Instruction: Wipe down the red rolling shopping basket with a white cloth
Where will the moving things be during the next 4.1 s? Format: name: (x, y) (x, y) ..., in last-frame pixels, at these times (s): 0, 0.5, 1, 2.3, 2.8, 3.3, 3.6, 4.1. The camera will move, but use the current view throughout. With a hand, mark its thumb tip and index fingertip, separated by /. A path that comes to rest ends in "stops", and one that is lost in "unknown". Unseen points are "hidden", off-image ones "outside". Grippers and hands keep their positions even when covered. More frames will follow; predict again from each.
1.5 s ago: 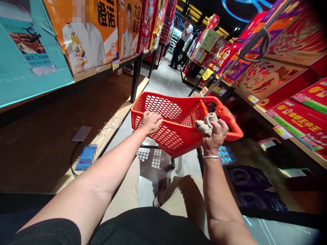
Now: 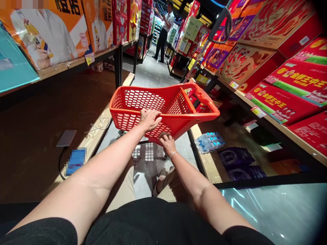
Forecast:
white cloth: (163, 138) (182, 124) (204, 113) (194, 111) (193, 114) (192, 113) (192, 112) (202, 99)
left hand: (161, 118)/(162, 116) (161, 118)/(161, 116) (157, 116)/(156, 116) (150, 108)/(145, 113) (150, 107)/(144, 113) (150, 105)/(149, 105) (176, 117)/(176, 114) (173, 121)/(171, 117)
right hand: (164, 142)/(159, 141) (179, 130)/(178, 124) (200, 121)/(206, 108) (192, 117)/(192, 110) (195, 119)/(190, 111) unknown

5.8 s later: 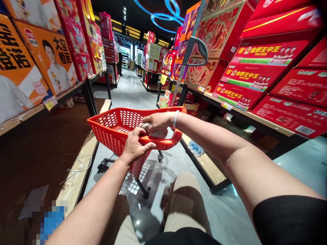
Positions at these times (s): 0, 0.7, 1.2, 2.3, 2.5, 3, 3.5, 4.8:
red rolling shopping basket: (132, 136) (140, 135) (153, 126) (149, 130) (148, 132) (145, 134) (141, 134) (146, 133)
white cloth: hidden (169, 134) (175, 132) (180, 125) (187, 114) (180, 112) (163, 121) (147, 129)
left hand: (155, 143)/(145, 134) (148, 138)/(146, 138) (164, 144)/(163, 145) (153, 141)/(150, 144) (153, 152)/(146, 147) (130, 143)/(124, 142) (147, 136)/(149, 122) (150, 136)/(144, 110)

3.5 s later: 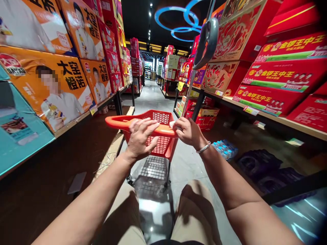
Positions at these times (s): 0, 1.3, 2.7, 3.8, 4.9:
red rolling shopping basket: (152, 135) (157, 135) (154, 136) (158, 136) (159, 147)
white cloth: (173, 125) (157, 131) (173, 131) (173, 133) hidden
left hand: (157, 137)/(160, 125) (161, 137)/(156, 115) (152, 139)/(145, 132) (136, 123)/(127, 108) (129, 118)/(129, 104)
right hand: (177, 129)/(173, 130) (165, 138)/(157, 134) (172, 135)/(168, 130) (174, 137)/(172, 131) unknown

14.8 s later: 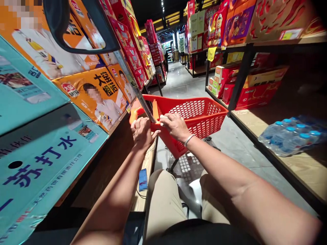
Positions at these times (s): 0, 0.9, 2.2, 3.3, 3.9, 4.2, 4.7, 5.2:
red rolling shopping basket: (183, 124) (184, 124) (182, 125) (178, 122) (179, 122) (178, 123) stops
white cloth: (163, 121) (177, 118) (176, 149) (180, 130) (178, 118) (192, 117) (181, 121) (188, 144)
left hand: (157, 129)/(152, 122) (159, 129)/(153, 121) (157, 128)/(148, 114) (168, 122)/(167, 123) (173, 128)/(170, 123) (170, 129)/(167, 124) stops
right hand: (165, 125)/(160, 120) (177, 121)/(173, 117) (177, 154)/(174, 154) (179, 135)/(176, 135) (184, 121)/(178, 115) (194, 122)/(188, 118) (187, 125)/(180, 119) (189, 149)/(188, 151)

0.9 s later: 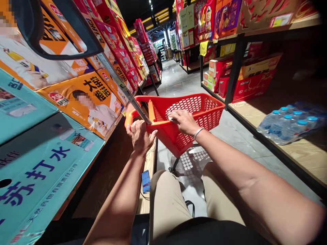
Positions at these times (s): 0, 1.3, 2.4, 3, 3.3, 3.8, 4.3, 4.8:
red rolling shopping basket: (180, 122) (178, 123) (174, 121) (176, 121) (175, 122) stops
white cloth: (173, 117) (175, 149) (178, 128) (174, 117) (188, 114) (177, 120) (187, 142) (194, 126)
left hand: (155, 130)/(148, 122) (153, 129)/(143, 116) (164, 122)/(163, 123) (170, 128)/(166, 123) (167, 129)/(163, 124) stops
right hand: (173, 120)/(168, 117) (177, 153)/(174, 153) (177, 134)/(174, 134) (181, 119)/(174, 114) (191, 119)/(184, 116) (184, 123)/(177, 117) (189, 147)/(188, 149) (195, 129)/(190, 129)

